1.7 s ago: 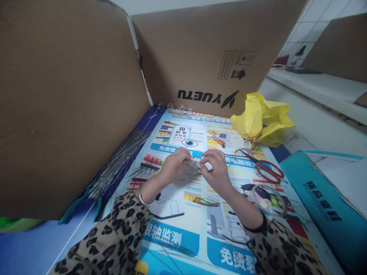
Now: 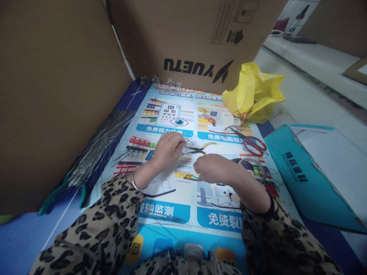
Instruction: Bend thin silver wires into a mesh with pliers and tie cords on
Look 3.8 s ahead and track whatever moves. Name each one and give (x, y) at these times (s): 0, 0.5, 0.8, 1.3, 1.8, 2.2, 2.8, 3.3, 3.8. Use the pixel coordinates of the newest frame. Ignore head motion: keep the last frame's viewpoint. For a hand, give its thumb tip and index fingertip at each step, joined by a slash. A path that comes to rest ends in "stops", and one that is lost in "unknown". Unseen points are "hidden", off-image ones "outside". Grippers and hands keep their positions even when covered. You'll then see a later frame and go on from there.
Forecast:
silver wire mesh: (188, 147) (187, 145) (186, 144) (179, 146) (187, 148) (187, 145) (188, 148) (187, 148) (185, 148)
green cord: (195, 178) (188, 170) (193, 166) (194, 166) (200, 164) (202, 159) (195, 183) stops
yellow cord: (197, 173) (195, 168) (193, 165) (195, 167) (199, 163) (206, 154) (206, 147) (202, 149) hidden
left hand: (182, 144)/(184, 146) (183, 142)/(183, 144) (182, 140)/(182, 142) (172, 132)/(173, 132) (193, 152)/(194, 149) (194, 162)/(195, 162) (181, 158)/(177, 160) (177, 151)/(175, 157) (179, 151)/(182, 154)
right hand: (204, 172)/(204, 176) (199, 168)/(197, 171) (197, 163)/(192, 161) (198, 167)/(195, 165) (201, 164)/(200, 158) (208, 155)/(206, 152) (211, 146)/(206, 147) (205, 146)/(206, 148) (194, 151)/(189, 154)

